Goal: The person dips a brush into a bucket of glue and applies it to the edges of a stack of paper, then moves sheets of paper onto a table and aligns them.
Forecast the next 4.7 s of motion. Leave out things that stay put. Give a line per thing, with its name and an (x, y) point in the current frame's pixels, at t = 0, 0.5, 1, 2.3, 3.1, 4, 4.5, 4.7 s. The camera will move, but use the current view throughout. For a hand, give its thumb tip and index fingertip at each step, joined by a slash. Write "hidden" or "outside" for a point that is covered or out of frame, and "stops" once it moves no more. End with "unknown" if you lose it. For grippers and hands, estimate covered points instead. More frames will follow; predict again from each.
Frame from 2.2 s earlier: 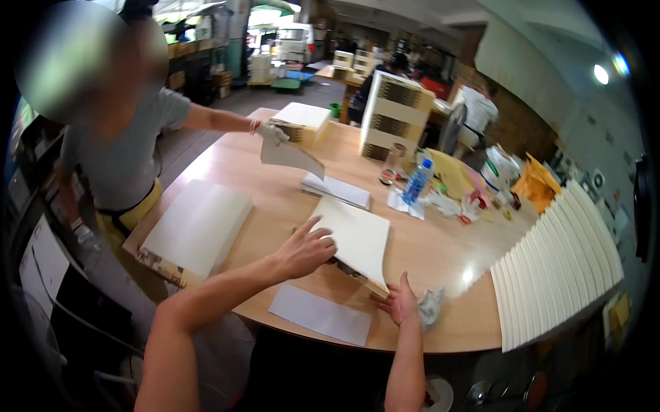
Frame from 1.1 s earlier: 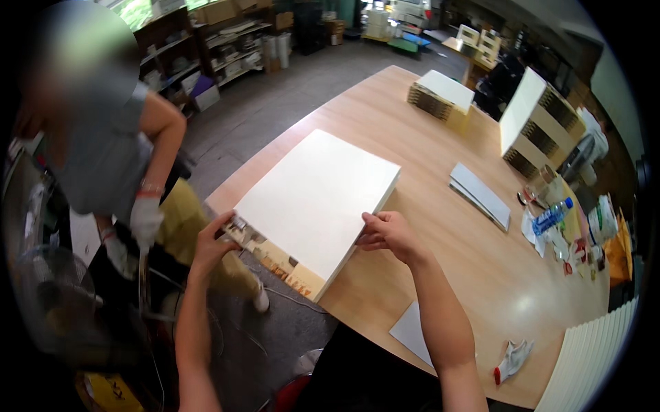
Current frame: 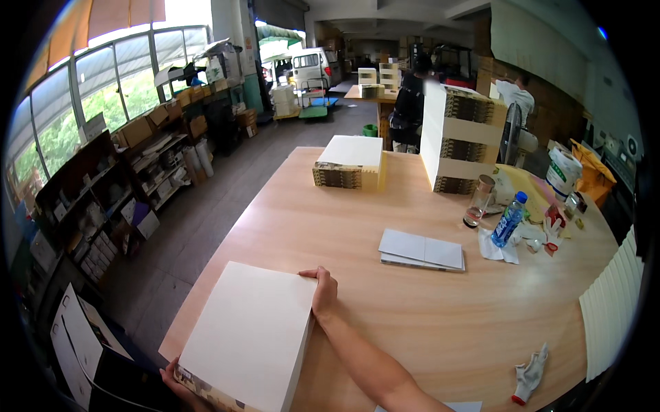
white book block with printed strip: (251, 332) (243, 333) (289, 355) stops
left hand: (158, 369)/(175, 358) (160, 365)/(172, 355) (196, 393)/(192, 371) (567, 301)/(570, 291) (519, 307)/(524, 297) unknown
right hand: (320, 267)/(300, 274) (307, 275)/(301, 278) (505, 357)/(511, 348) unknown

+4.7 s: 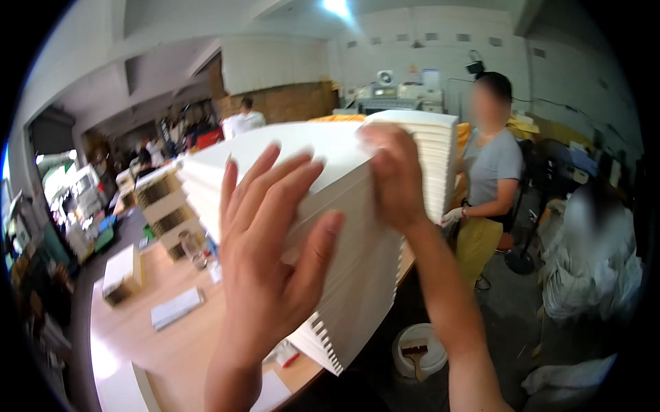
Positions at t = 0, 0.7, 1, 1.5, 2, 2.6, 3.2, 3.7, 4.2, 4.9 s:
white book block with printed strip: (120, 391) (120, 391) (120, 391) outside outside stops
short stack of white book blocks: (132, 392) (132, 392) (132, 392) outside outside stops
tall staggered stack of paper: (325, 247) (318, 231) (325, 239) stops
white-backed paper strip: (268, 391) (268, 391) (268, 391) (268, 391) (268, 391) (251, 400) outside stops
left hand: (334, 221)/(320, 165) (289, 303)/(282, 310) (196, 406)/(183, 395) outside unknown
right hand: (384, 156)/(382, 132) (400, 317)/(386, 317) (351, 393)/(352, 393) outside/(168, 405) outside (288, 396)/(288, 381) (379, 398)/(379, 399) outside outside (285, 371)/(286, 359)

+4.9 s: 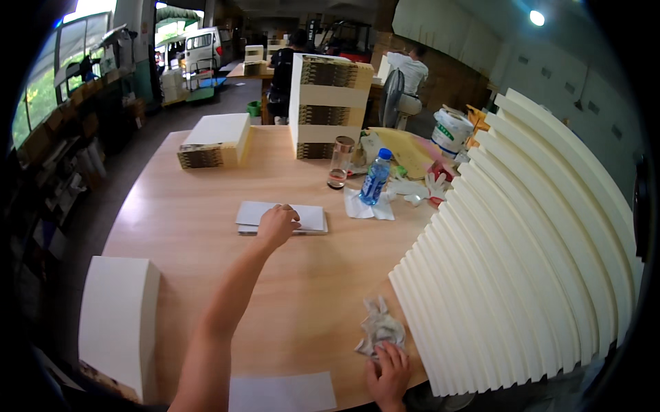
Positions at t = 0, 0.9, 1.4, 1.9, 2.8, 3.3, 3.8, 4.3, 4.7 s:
white-backed paper strip: (282, 393) (282, 393) (282, 393) (282, 393) (277, 386) (288, 398) (283, 387) (292, 381) (302, 367)
printed paper strip with white back: (283, 215) (285, 213) (287, 174) (265, 207) (281, 382) (288, 393) (283, 384) (291, 378) (303, 366)
left hand: (293, 227)/(292, 221) (289, 211)/(289, 211) (275, 174)/(275, 177) (243, 186)/(254, 193) (301, 409)/(302, 376) (246, 401)/(241, 383) (234, 388)/(227, 379) (237, 381)/(235, 371) (244, 383)/(234, 364)
right hand: (370, 361)/(379, 349) (372, 363)/(380, 349) (372, 362)/(381, 350) (376, 359)/(384, 346) outside/(344, 411) (339, 409)/(331, 399) (336, 393)/(341, 381) (345, 387)/(346, 382) (358, 377)/(358, 372)

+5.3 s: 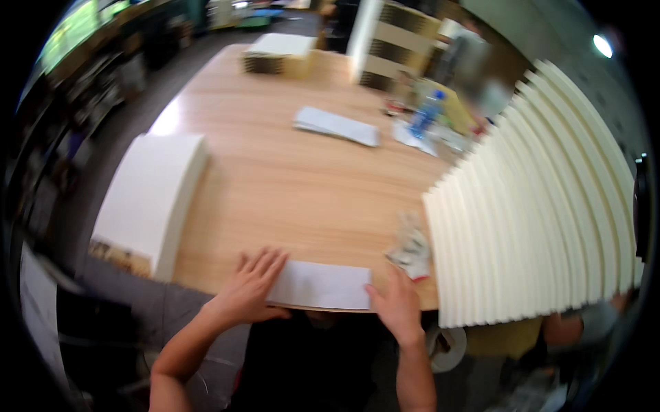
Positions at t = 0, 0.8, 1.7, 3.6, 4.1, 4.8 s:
tall staggered stack of paper: (536, 211) (536, 211) (527, 206) (513, 285) stops
white-backed paper strip: (318, 285) (287, 266) (287, 266) hidden hidden hidden
printed paper strip with white back: (318, 285) (287, 266) (287, 266) hidden hidden hidden
wide wooden glue brush: (441, 348) (441, 348) (441, 348) (441, 348) (448, 345) (457, 396)
left hand: (281, 309)/(280, 252) (264, 293)/(270, 245) (443, 220)/(438, 215) (388, 332)/(386, 329) (408, 351)/(411, 348) (446, 347)/(449, 343)
right hand: (365, 289)/(385, 265) (325, 302)/(346, 267) (507, 310)/(504, 300) (423, 360)/(413, 358) (438, 358)/(449, 353) (444, 411)/(444, 407)

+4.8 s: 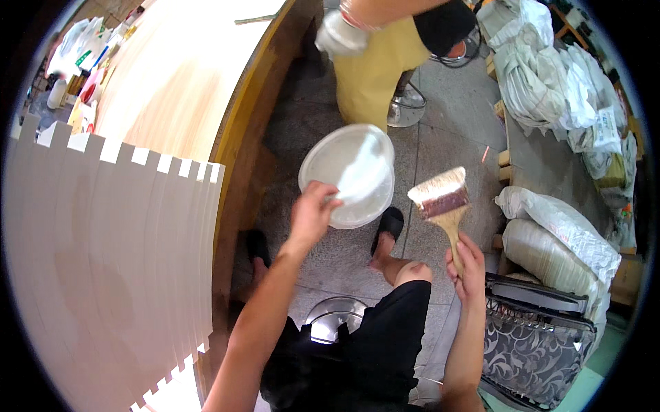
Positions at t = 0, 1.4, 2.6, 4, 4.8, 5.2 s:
wide wooden glue brush: (444, 208) (347, 198) (389, 201) hidden (141, 268) (81, 289)
round white bucket lid: (349, 171) (301, 269) (310, 169) outside stops
left hand: (339, 202)/(334, 194) (299, 287)/(298, 287) (320, 209)/(312, 202) unknown
right hand: (458, 244)/(452, 232) (360, 197)/(358, 197) (393, 227)/(395, 234) unknown

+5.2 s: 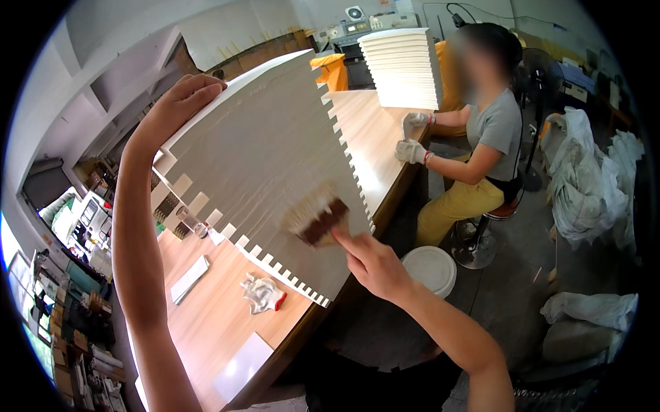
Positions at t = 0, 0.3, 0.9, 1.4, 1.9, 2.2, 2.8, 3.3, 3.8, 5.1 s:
wide wooden glue brush: (323, 222) (305, 171) (280, 164) (319, 209) (327, 216) (358, 245) (315, 284) (318, 249) (304, 224) (201, 236)
left hand: (214, 89)/(221, 91) (204, 96)/(212, 88) (206, 98)/(215, 98) (205, 92)/(218, 96) (200, 90)/(213, 94) (205, 88)/(217, 93) (199, 88)/(212, 92) (191, 94)/(205, 86) (210, 87)/(207, 68) (216, 98)/(217, 81)
right hand: (349, 256)/(337, 231) (345, 205)/(329, 167) (320, 200)/(301, 160) (347, 242)/(341, 209) (354, 235)/(350, 244) (378, 256)/(378, 267) (326, 312)/(318, 289) (333, 286)/(326, 264) (316, 278)/(315, 239) (238, 306)/(218, 247)

